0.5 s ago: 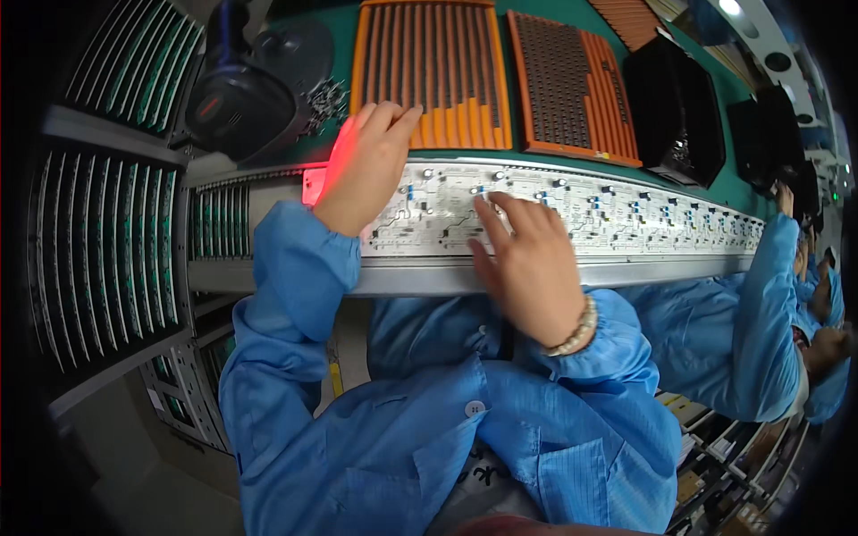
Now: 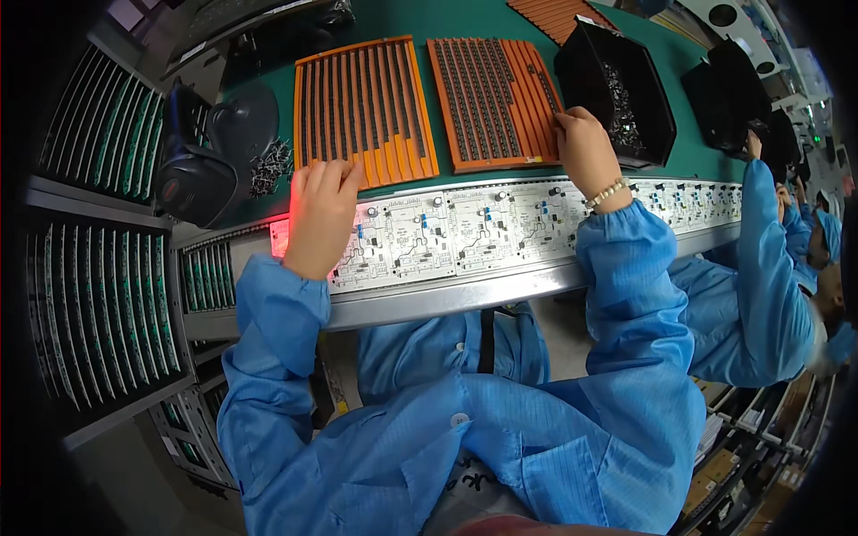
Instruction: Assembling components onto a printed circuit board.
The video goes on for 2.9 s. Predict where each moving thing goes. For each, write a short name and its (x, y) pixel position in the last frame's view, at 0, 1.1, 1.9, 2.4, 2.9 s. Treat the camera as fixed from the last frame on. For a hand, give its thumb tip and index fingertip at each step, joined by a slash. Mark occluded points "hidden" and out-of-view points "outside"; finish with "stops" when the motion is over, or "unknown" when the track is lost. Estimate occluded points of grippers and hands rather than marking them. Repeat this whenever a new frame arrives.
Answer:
small black IC chip: hidden (286, 260) (295, 279) hidden hidden
small black electronic component: hidden (568, 128) (533, 147) (339, 257) (338, 247)
left hand: (352, 190)/(359, 163) (286, 267)/(282, 257) (291, 285)/(288, 278) (311, 304)/(301, 293) (319, 309)/(305, 296)
right hand: (564, 128)/(561, 116) (573, 131)/(569, 128) (531, 149)/(528, 135) (351, 267)/(341, 251) (337, 260)/(337, 243)

